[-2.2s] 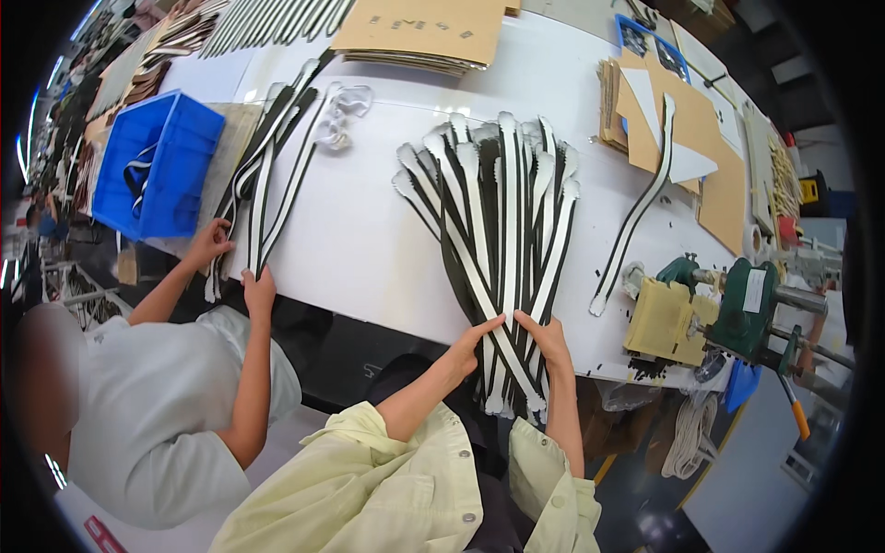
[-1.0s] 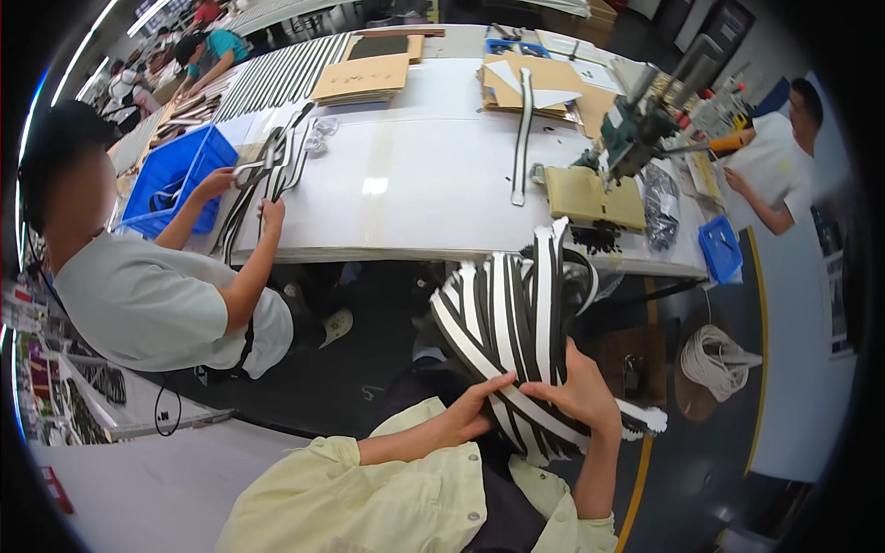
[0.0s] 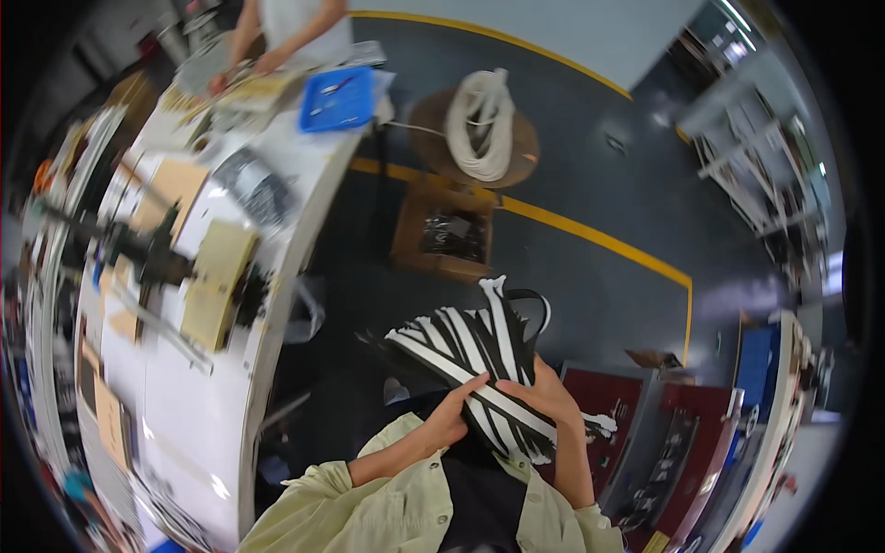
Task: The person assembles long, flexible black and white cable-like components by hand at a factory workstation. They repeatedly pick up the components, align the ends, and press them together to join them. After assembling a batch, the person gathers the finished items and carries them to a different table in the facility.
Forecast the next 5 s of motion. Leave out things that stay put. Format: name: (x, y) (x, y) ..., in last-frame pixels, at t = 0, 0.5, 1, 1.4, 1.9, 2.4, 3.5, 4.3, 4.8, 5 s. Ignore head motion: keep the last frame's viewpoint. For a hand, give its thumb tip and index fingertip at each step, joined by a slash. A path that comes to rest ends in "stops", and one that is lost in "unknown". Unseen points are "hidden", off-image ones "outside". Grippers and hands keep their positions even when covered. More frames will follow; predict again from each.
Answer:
bundle of black and white straps: (491, 371) (619, 262) (670, 176) (650, 103) (576, 24) outside outside outside (165, 22) (154, 30)
left hand: (484, 377)/(495, 375) (619, 262)/(621, 272) (669, 178)/(668, 176) (643, 101)/(645, 109) (573, 28)/(571, 36) outside outside outside (164, 22)/(165, 25) (153, 29)/(155, 31)
right hand: (501, 383)/(517, 349) (633, 268)/(634, 257) (675, 175)/(676, 176) (660, 98)/(658, 99) (581, 15)/(578, 16) outside outside outside (164, 19)/(166, 21) (154, 27)/(156, 28)

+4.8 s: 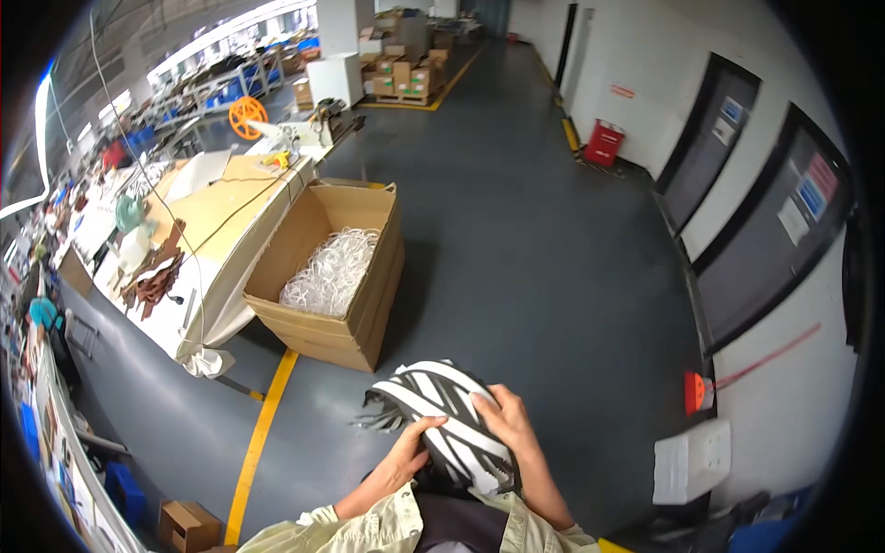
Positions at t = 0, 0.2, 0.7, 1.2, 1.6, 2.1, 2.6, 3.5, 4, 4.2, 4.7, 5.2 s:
bundle of black and white straps: (445, 419) (475, 299) (514, 158) (471, 103) (436, 83) (378, 66) (339, 63) (258, 74) (219, 86) (206, 93) (177, 107) (149, 119)
left hand: (442, 419)/(450, 410) (475, 294)/(482, 298) (513, 152)/(517, 159) (474, 99)/(479, 104) (437, 77)/(443, 85) (379, 61)/(381, 65) (337, 60)/(341, 64) (257, 72)/(259, 74) (218, 85)/(220, 87) (205, 92)/(206, 93) (175, 105)/(176, 106) (146, 118)/(147, 119)
right hand: (476, 395)/(483, 391) (502, 278)/(506, 284) (530, 148)/(534, 159) (484, 97)/(483, 98) (448, 80)/(446, 76) (382, 61)/(385, 63) (342, 57)/(342, 62) (261, 69)/(260, 73) (222, 81)/(220, 85) (209, 88)/(207, 92) (181, 101)/(179, 107) (151, 114)/(149, 119)

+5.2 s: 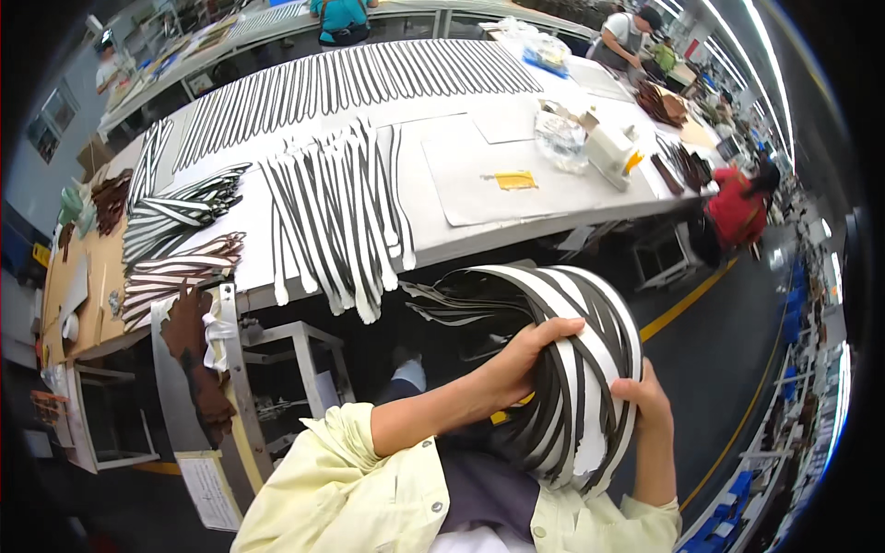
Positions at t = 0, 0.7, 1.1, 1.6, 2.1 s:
bundle of black and white straps: (567, 353) (542, 66) (492, 156) (501, 129) (529, 47)
left hand: (576, 320)/(591, 328) (540, 43)/(552, 67) (495, 175)/(493, 186) (506, 134)/(496, 142) (535, 32)/(523, 40)
right hand: (613, 382)/(600, 345) (563, 68)/(562, 67) (507, 178)/(507, 185) (516, 137)/(512, 146) (548, 35)/(542, 39)

